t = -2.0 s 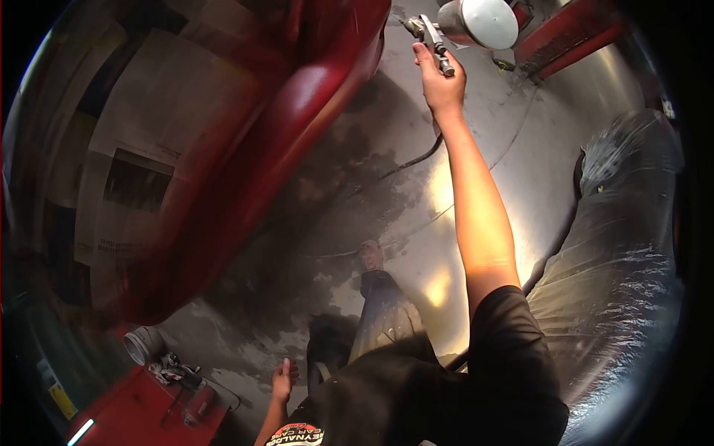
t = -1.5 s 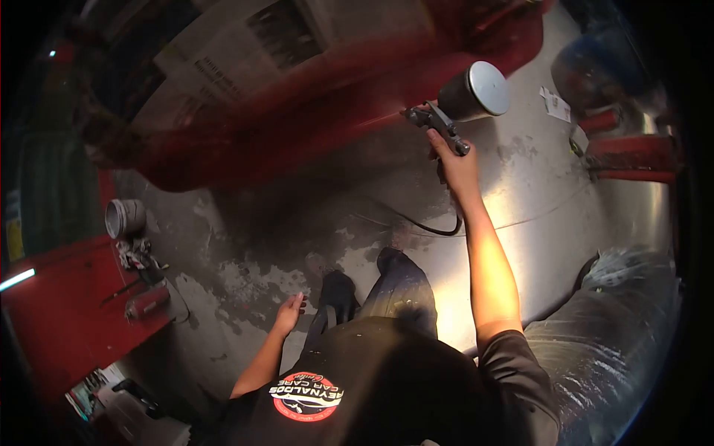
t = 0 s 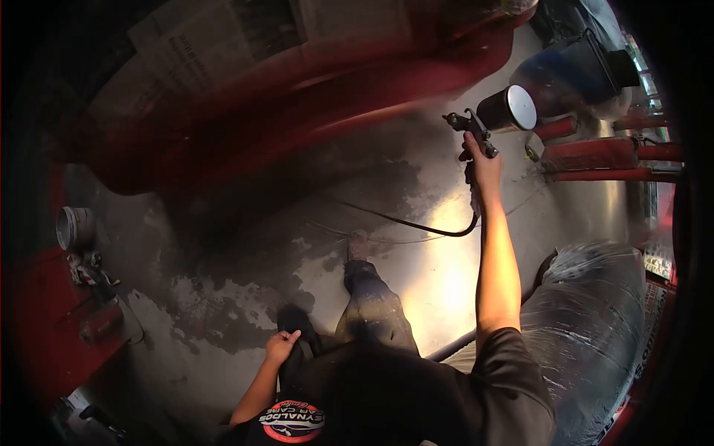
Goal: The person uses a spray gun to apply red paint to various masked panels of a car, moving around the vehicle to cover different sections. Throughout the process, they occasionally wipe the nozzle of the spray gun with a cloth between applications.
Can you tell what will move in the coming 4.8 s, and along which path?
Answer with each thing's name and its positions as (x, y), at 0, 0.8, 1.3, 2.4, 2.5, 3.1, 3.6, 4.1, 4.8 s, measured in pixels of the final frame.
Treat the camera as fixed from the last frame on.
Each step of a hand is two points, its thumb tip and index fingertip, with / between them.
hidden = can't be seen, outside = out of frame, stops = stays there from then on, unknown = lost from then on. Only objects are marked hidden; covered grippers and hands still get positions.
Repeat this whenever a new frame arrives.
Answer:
metal spray gun with paint cup: (482, 123) (258, 223) (505, 151) (227, 247) (268, 233) (486, 157) (333, 216) (273, 223) (453, 150)
black air hose: (413, 225) (295, 264) (432, 209) (281, 257) (295, 258) (394, 230) (341, 250) (321, 249) (388, 228)
left hand: (299, 334)/(291, 340) (287, 343)/(271, 339) (317, 336)/(299, 333) (282, 349)/(267, 340) (286, 347)/(271, 338) (313, 335)/(296, 327) (287, 341)/(273, 331) (268, 338)/(256, 329) (274, 286)/(256, 279)
right hand: (466, 134)/(463, 144) (249, 245)/(255, 239) (492, 154)/(488, 156) (223, 263)/(227, 255) (259, 249)/(262, 244) (476, 150)/(470, 153) (319, 228)/(320, 223) (272, 233)/(276, 225) (444, 144)/(439, 145)

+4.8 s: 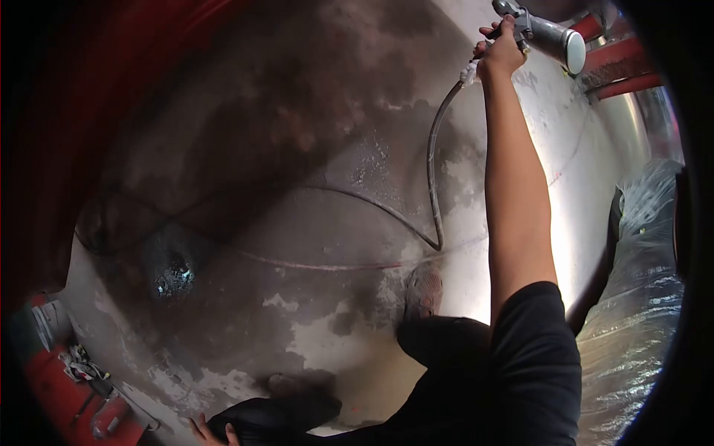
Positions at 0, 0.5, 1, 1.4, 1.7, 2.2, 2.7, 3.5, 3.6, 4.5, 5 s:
metal spray gun with paint cup: (529, 28) (439, 116) (173, 332) (202, 239) (455, 66) (581, 24) hidden hidden hidden hidden hidden
black air hose: (437, 245) (365, 304) (343, 341) (380, 316) (412, 229) (526, 204) (629, 121) hidden hidden hidden hidden
left hand: (231, 425)/(199, 414) (220, 392)/(191, 381) (210, 388)/(188, 376) (214, 390)/(193, 377) (219, 410)/(193, 400) outside/(232, 442) (600, 436)/(582, 433) (652, 237)/(623, 204) (653, 231)/(623, 200) (664, 170)/(650, 161) unknown
right hand: (506, 17)/(493, 26) (407, 121)/(394, 122) (178, 364)/(170, 341) (198, 287)/(209, 251) (421, 86)/(413, 91) (565, 16)/(553, 28) unknown

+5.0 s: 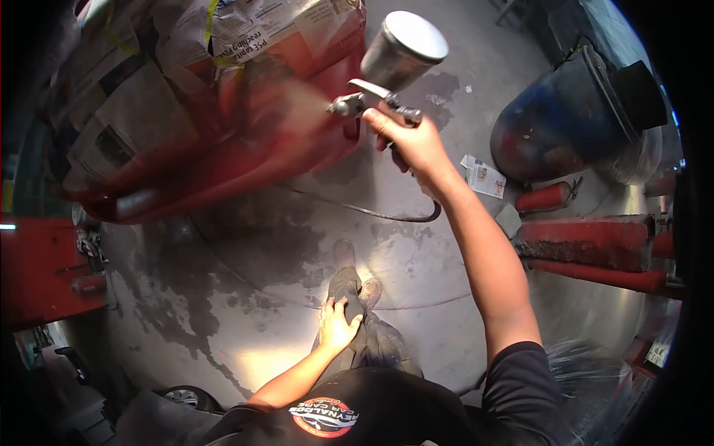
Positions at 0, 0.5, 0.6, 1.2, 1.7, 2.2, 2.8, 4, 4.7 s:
metal spray gun with paint cup: (379, 89) (487, 137) (479, 150) (480, 156) (442, 146) (437, 140) (441, 113) (443, 100) (432, 48)
black air hose: (379, 215) (422, 183) (434, 181) (431, 211) (456, 191) (461, 165) (451, 157) (460, 118) (442, 100)
left hand: (361, 318)/(344, 299) (407, 242)/(391, 210) (421, 234)/(409, 202) (462, 250)/(454, 251) (488, 232)/(474, 234) (467, 240)/(440, 236) (463, 230)/(440, 223) (474, 215)/(452, 219) (473, 251)/(482, 271)
right hand: (373, 115)/(379, 125) (476, 154)/(473, 154) (469, 168)/(466, 166) (482, 172)/(474, 162) (450, 154)/(446, 155) (444, 149)/(439, 150) (440, 121)/(436, 122) (454, 103)/(449, 108) (436, 56)/(434, 61)

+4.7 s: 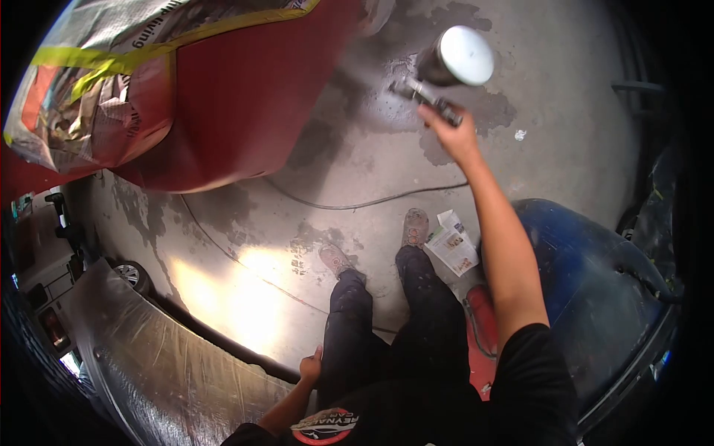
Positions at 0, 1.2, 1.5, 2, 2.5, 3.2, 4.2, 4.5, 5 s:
metal spray gun with paint cup: (433, 87) (400, 212) (467, 2) (426, 115) outside hidden (566, 71) (522, 167) (541, 23)
black air hose: (363, 205) (329, 204) (423, 201) (310, 157) (410, 251) (421, 361) (483, 214) (452, 232) (506, 180)
left hand: (320, 347)/(320, 364) (336, 376)/(328, 379) (339, 376)/(335, 387) (332, 366)/(329, 376) (320, 365)/(319, 372) (321, 358)/(321, 364) (322, 358)/(324, 364) (313, 353)/(320, 366) (283, 351)/(293, 354)
right hand: (420, 113)/(424, 113) (412, 244)/(417, 233) (458, 31)/(463, 45) (426, 172)/(436, 165) (472, 20)/(478, 44) unknown

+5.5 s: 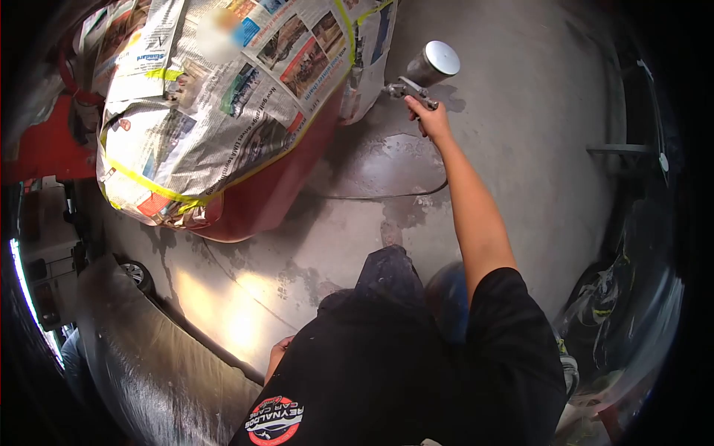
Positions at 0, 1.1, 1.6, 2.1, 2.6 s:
metal spray gun with paint cup: (415, 85) (410, 136) (379, 225) (311, 317) (259, 330)
black air hose: (385, 197) (396, 204) (326, 226) (267, 304) (237, 302)
left hand: (296, 343)/(297, 340) (304, 342)/(305, 338) (306, 349)/(309, 356) (294, 395)/(298, 395) (271, 392)/(278, 393)
right hand: (406, 100)/(411, 110) (403, 139)/(405, 149) (373, 238)/(380, 241) (308, 329)/(317, 328) (261, 346)/(268, 337)

